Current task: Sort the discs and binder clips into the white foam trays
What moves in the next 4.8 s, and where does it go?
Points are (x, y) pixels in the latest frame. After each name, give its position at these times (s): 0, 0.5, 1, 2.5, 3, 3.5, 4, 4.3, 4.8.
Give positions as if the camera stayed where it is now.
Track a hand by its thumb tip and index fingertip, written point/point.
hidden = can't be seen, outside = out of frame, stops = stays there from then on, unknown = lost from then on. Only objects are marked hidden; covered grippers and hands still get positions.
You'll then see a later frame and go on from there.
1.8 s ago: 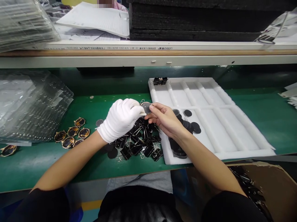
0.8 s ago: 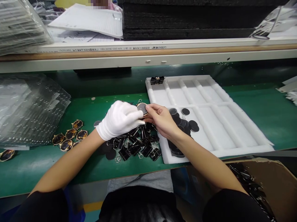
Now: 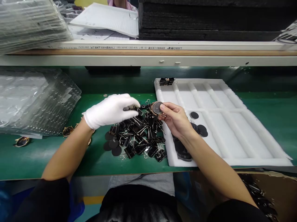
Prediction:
gold watch case with dark disc: (157, 108) (149, 121) (150, 120) (173, 101) (169, 103) (159, 116) (156, 125) (159, 120) (159, 122)
black binder clip: (132, 108) (148, 110) (149, 109) (169, 107) (164, 109) (154, 125) hidden hidden hidden
black binder clip: hidden hidden hidden hidden hidden (146, 109) (146, 110) (146, 118) (145, 112)
left hand: (137, 112)/(140, 108) (142, 105)/(139, 112) (149, 115)/(136, 117) (132, 121)/(134, 114) (133, 121)/(138, 122) (146, 106)/(138, 108) (145, 112)/(148, 105) (144, 123)/(153, 112) (149, 116)/(136, 121)
right hand: (158, 106)/(158, 106) (152, 118)/(151, 115) (151, 121)/(151, 117) (174, 94)/(171, 101) (167, 99)/(166, 104) (153, 117)/(153, 116) (150, 128)/(149, 125) (154, 123)/(153, 120) (154, 125)/(154, 122)

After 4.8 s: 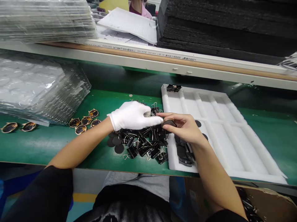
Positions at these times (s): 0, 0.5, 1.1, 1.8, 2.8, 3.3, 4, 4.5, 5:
gold watch case with dark disc: (169, 124) (177, 113) (171, 122) (171, 117) (181, 89) (175, 91) stops
black binder clip: hidden (169, 119) (178, 124) hidden hidden hidden hidden hidden hidden
black binder clip: (155, 113) (157, 111) (162, 120) (163, 115) (172, 89) stops
gold watch case: (86, 120) (86, 120) (86, 120) (86, 120) (86, 120) (91, 121) (98, 123) (105, 122) (121, 112)
dark round disc: hidden hidden hidden hidden hidden hidden hidden (169, 117) (154, 116)
left hand: (158, 117)/(144, 120) (155, 115)/(142, 116) (157, 123)/(143, 122) (161, 109)/(157, 117) (151, 106)/(150, 100) (103, 104)/(107, 102) (101, 129)/(100, 120) (108, 126)/(104, 120) (120, 118)/(118, 117)
right hand: (162, 127)/(162, 124) (171, 112)/(171, 114) (165, 126)/(164, 125) (171, 116)/(164, 113) (178, 91)/(177, 88) (180, 109)/(179, 105) (189, 124)/(190, 120) (170, 118)/(168, 111) (154, 119)/(156, 112)

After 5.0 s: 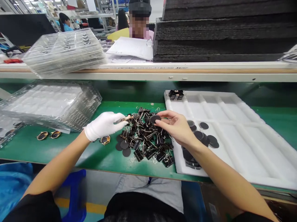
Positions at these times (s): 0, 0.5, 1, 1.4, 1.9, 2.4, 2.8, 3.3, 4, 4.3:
gold watch case: (127, 118) (161, 113) (157, 118) (158, 115) (166, 113) (158, 122) (159, 125) (167, 118) (170, 114) (172, 113)
dark round disc: (155, 119) (161, 118) (158, 121) (159, 118) (167, 114) (160, 125) (161, 128) (168, 120) (171, 116) (174, 113)
black binder clip: hidden hidden hidden hidden hidden (159, 114) (159, 117) (162, 121) (166, 114) (174, 105)
left hand: (127, 123)/(125, 123) (158, 116)/(152, 116) (158, 116)/(160, 116) (160, 117)/(160, 114) (141, 124)/(138, 122) (158, 118)/(151, 121) (160, 121)/(148, 123) (157, 122)/(146, 123) (154, 118)/(148, 120) (151, 131)/(145, 129)
right hand: (155, 121)/(157, 116) (161, 124)/(162, 114) (162, 125)/(160, 111) (159, 120)/(159, 116) (168, 113)/(168, 113) (161, 125)/(160, 121) (162, 127)/(161, 123) (168, 120)/(165, 118) (170, 117)/(170, 115) (172, 113)/(174, 110)

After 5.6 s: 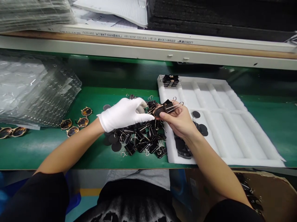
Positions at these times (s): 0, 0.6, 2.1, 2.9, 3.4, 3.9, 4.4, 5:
gold watch case: (159, 112) (164, 107) (175, 83) (172, 85) stops
black binder clip: (168, 106) (173, 103) (182, 82) hidden hidden hidden hidden hidden
black binder clip: (150, 109) (155, 109) (168, 83) (168, 86) stops
gold watch case: hidden hidden hidden (90, 135) (93, 133) (144, 102) (156, 104) (155, 103)
dark round disc: hidden hidden hidden hidden (173, 113) (151, 104) (155, 108) (155, 107)
left hand: (152, 119)/(145, 110) (152, 114)/(144, 113) (141, 101)/(142, 91) (89, 138)/(94, 126) (94, 133)/(89, 134) (146, 102)/(151, 102) (157, 102)/(162, 103) (154, 104)/(155, 95)
right hand: (159, 115)/(165, 107) (162, 109)/(170, 103) (177, 85)/(175, 83) (169, 117)/(167, 111) (176, 112)/(174, 112) (161, 110)/(154, 109) (161, 108)/(151, 103) (154, 109)/(155, 102)

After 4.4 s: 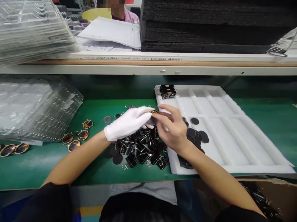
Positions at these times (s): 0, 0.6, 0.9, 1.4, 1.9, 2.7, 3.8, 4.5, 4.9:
gold watch case: (154, 115) (153, 114) (153, 117) (154, 117) (155, 117) (148, 130) (156, 124) (166, 116) (165, 120)
dark round disc: (153, 120) (153, 118) (153, 118) (154, 117) (155, 117) (149, 131) (156, 126) (167, 116) (165, 120)
black binder clip: hidden hidden hidden hidden (124, 117) (125, 117) (153, 113) (149, 113) (156, 122)
left hand: (154, 114)/(160, 114) (152, 116)/(152, 106) (149, 115)/(156, 112) (152, 115)/(151, 111) (123, 119)/(123, 118) (129, 119)/(132, 116) (148, 119)/(143, 118) (140, 117)/(134, 123) (147, 125)/(137, 130)
right hand: (159, 119)/(149, 115) (152, 120)/(153, 113) (152, 122)/(153, 113) (154, 119)/(153, 111) (156, 118)/(155, 113) (148, 132)/(145, 126) (157, 127)/(157, 119) (165, 117)/(162, 111) (163, 121)/(161, 114)

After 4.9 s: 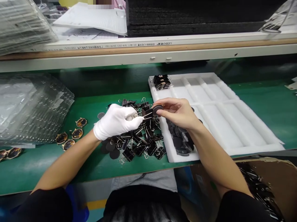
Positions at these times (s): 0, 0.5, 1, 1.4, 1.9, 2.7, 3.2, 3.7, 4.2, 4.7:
gold watch case: (157, 110) (157, 108) (155, 109) (152, 114) (147, 124) (158, 103) (155, 107) (154, 115) (168, 95) (167, 88)
dark round disc: (158, 110) (157, 110) (156, 109) (153, 115) (148, 125) (158, 104) (156, 109) hidden hidden hidden
black binder clip: (148, 113) (150, 112) (159, 99) (159, 107) (155, 116) (168, 98) (163, 103) (163, 118) (174, 94) (173, 86)
black binder clip: hidden hidden hidden (112, 99) (139, 111) (146, 108) (148, 113) (145, 113) (161, 97) (161, 88)
left hand: (140, 117)/(130, 123) (141, 113)/(135, 118) (112, 111)/(113, 102) (118, 104)/(116, 102) (145, 112)/(141, 98) (142, 114)/(135, 118) (144, 117)/(132, 123) (144, 104)/(142, 118) (141, 111)/(140, 105) (134, 108)/(135, 106)
right hand: (155, 112)/(153, 105) (156, 111)/(154, 104) (155, 109)/(156, 105) (152, 117)/(149, 111) (147, 129)/(143, 118) (156, 105)/(158, 102) (154, 112)/(154, 106) (157, 115)/(157, 100) (165, 98)/(162, 95) (169, 89)/(166, 87)

